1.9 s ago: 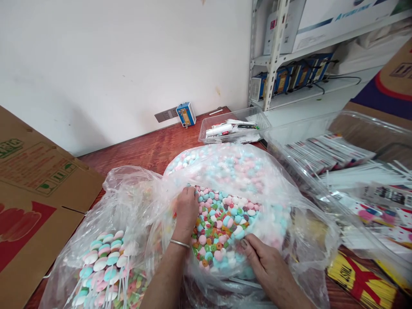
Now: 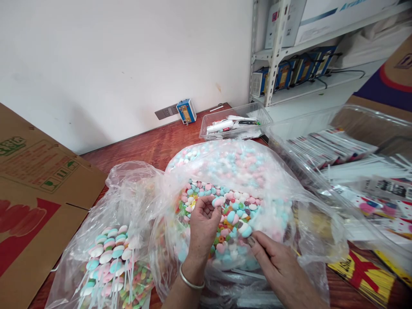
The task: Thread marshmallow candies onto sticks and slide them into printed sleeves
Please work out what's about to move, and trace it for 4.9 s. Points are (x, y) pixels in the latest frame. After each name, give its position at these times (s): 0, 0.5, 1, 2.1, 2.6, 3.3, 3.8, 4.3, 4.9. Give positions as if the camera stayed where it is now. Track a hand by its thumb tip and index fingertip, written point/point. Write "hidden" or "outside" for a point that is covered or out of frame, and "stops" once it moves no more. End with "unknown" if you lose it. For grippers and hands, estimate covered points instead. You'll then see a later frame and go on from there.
marshmallow skewer on white stick: (245, 230) (243, 230) (238, 227) (238, 246) (231, 236) (238, 226) (235, 256) (105, 258) hidden
pink and blue marshmallow: (218, 202) (221, 205) (221, 203) (223, 223) (212, 208) (223, 204) (222, 227) (102, 243) hidden
left hand: (221, 204)/(216, 201) (225, 208)/(221, 203) (223, 207)/(220, 203) (216, 223)/(226, 230) (205, 201)/(217, 206) (197, 205)/(216, 192) (211, 219)/(229, 227) (119, 244)/(109, 231) (146, 244)/(147, 229)
right hand: (250, 240)/(249, 252) (247, 238)/(251, 254) (243, 236)/(246, 251) (250, 269)/(242, 252) (247, 266)/(239, 244) (248, 244)/(248, 258) (245, 273)/(237, 272) (241, 284)/(239, 271) (259, 277)/(261, 284)

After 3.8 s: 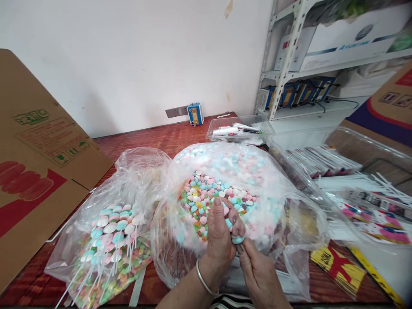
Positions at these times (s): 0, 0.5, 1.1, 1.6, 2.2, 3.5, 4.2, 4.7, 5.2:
marshmallow skewer on white stick: (234, 233) (120, 219) hidden hidden hidden hidden hidden hidden hidden
pink and blue marshmallow: (224, 209) (119, 206) hidden hidden hidden hidden hidden hidden hidden
white candy stick: hidden hidden hidden (248, 247) (244, 257) (251, 216) (246, 212) (246, 212) (249, 215)
blue and white marshmallow: hidden hidden hidden hidden hidden (221, 193) (233, 193) (236, 196) (240, 199)
left hand: (218, 197)/(231, 207) (134, 209)/(125, 198) (158, 212)/(159, 201) (229, 248)/(233, 244) (230, 243)/(229, 242) (221, 193)/(222, 192) (235, 193)/(231, 191) (238, 198)/(232, 194) (243, 203)/(238, 199)
right hand: (240, 250)/(233, 251) (235, 259)/(234, 252) (250, 262)/(250, 269) (252, 253)/(246, 259) (254, 230)/(244, 223) (257, 222)/(249, 226) (251, 222)/(240, 205) (251, 219)/(240, 206) (253, 219)/(242, 209)

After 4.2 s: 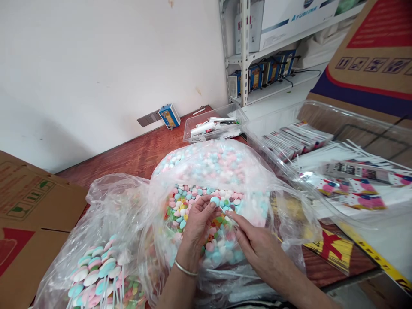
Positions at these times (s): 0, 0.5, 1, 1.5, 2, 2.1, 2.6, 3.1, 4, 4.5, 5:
white candy stick: (230, 220) (231, 219) (235, 221) (233, 222) (228, 222) (227, 222) (221, 223) (229, 226) (228, 219) stops
blue and white marshmallow: (215, 201) (218, 204) (223, 206) (228, 212) (222, 213) (221, 213) (213, 215) (223, 219) (221, 211) (224, 213) (228, 223)
green gummy candy: hidden hidden hidden hidden hidden hidden hidden hidden (211, 202) (219, 208) (225, 218)
left hand: (216, 202)/(213, 198) (220, 206)/(215, 202) (225, 211)/(221, 206) (230, 217)/(227, 211) (194, 209)/(198, 202) (192, 207)/(195, 203) (205, 212)/(206, 207) (212, 222)/(214, 210) (209, 202)/(212, 201) (218, 209)/(217, 209) (224, 217)/(224, 215)
right hand: (237, 229)/(224, 212) (237, 227)/(224, 213) (238, 225)/(227, 215) (236, 225)/(239, 233) (234, 228)/(231, 234) (232, 229)/(228, 231) (227, 228)/(223, 234) (236, 231)/(227, 227) (237, 227)/(226, 221) (237, 230)/(231, 235) (234, 229)/(230, 235)

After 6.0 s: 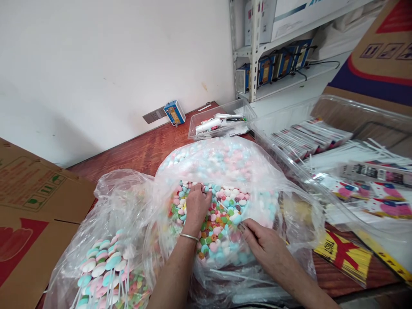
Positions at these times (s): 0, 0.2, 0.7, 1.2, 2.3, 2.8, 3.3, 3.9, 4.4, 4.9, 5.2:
white candy stick: (236, 220) (235, 218) (249, 215) (238, 230) (235, 227) (236, 225) (231, 225) (234, 236) (252, 217) (246, 221) (247, 221)
blue and white marshmallow: (236, 220) (236, 218) (244, 203) (238, 230) (234, 226) (235, 223) (229, 221) (233, 235) (251, 215) (245, 219) (246, 219)
green gummy candy: hidden hidden (240, 196) (234, 223) (230, 219) (232, 217) (225, 216) hidden hidden hidden hidden
blue and pink marshmallow: hidden (206, 188) (235, 212) (214, 201) (223, 206) (228, 212) (218, 211) (228, 226) (245, 207) (238, 211) (238, 211)
left hand: (208, 192)/(205, 186) (208, 189)/(205, 185) (239, 220)/(237, 210) (217, 204)/(214, 198) (223, 210)/(223, 205) (229, 216)/(230, 210) (207, 204)/(216, 198) (222, 215)/(233, 224) (216, 199)/(219, 201) (214, 201)/(218, 201) (216, 201)/(218, 205)
right hand: (243, 229)/(244, 239) (244, 228)/(243, 236) (238, 216)/(237, 215) (246, 243)/(247, 257) (235, 236)/(241, 251) (235, 231)/(240, 244) (237, 229)/(238, 242) (242, 243)/(238, 244) (257, 225)/(256, 234) (254, 228)/(253, 237) (256, 230)/(255, 238)

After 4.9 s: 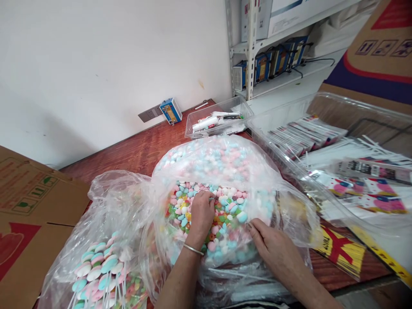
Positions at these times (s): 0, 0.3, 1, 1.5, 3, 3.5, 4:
white candy stick: (243, 219) (244, 220) (242, 220) (240, 220) (240, 226) stops
blue and white marshmallow: (242, 217) (243, 218) (240, 218) (240, 219) (239, 225) stops
left hand: (211, 200)/(215, 200) (213, 200)/(215, 204) (215, 200)/(218, 203) (216, 200)/(216, 200) (224, 209)/(222, 203) (220, 205)/(220, 201) (222, 207)/(218, 198)
right hand: (251, 226)/(251, 235) (253, 228)/(252, 236) (250, 228)/(250, 236) (249, 229)/(250, 239) (246, 235)/(244, 245) (240, 233)/(243, 245) (241, 230)/(241, 243)

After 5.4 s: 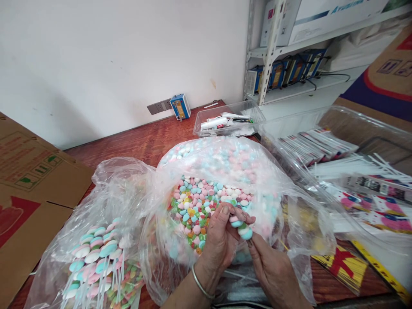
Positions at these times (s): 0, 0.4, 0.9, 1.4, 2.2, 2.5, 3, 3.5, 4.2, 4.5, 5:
white candy stick: (246, 234) (244, 234) (237, 229) (236, 230) (246, 215) (249, 216) (251, 216) (249, 218) (249, 217) (252, 209) (242, 208)
blue and white marshmallow: (245, 233) (244, 232) (235, 224) (233, 225) (243, 210) (246, 210) (248, 210) (246, 211) (247, 211) (247, 200) (237, 200)
blue and pink marshmallow: (236, 221) (237, 222) (228, 213) (229, 215) (239, 202) (241, 202) (244, 202) (241, 203) (242, 203) (242, 189) (231, 190)
left hand: (226, 206)/(234, 214) (228, 207)/(236, 215) (219, 201)/(232, 206) (223, 202)/(231, 212) (203, 190)/(208, 189) (204, 192)/(208, 191) (219, 185)/(216, 189) (210, 194)/(213, 199) (211, 196)/(213, 192) (228, 199)/(226, 196) (228, 208)/(223, 202)
right hand: (250, 242)/(241, 229) (249, 243)/(240, 234) (243, 235)/(238, 229) (244, 241)/(237, 232) (251, 225)/(250, 233) (254, 225)/(253, 234) (257, 226)/(256, 236) (256, 226)/(252, 234) (256, 226)/(251, 233) (244, 216)/(244, 213) (241, 215)/(236, 213)

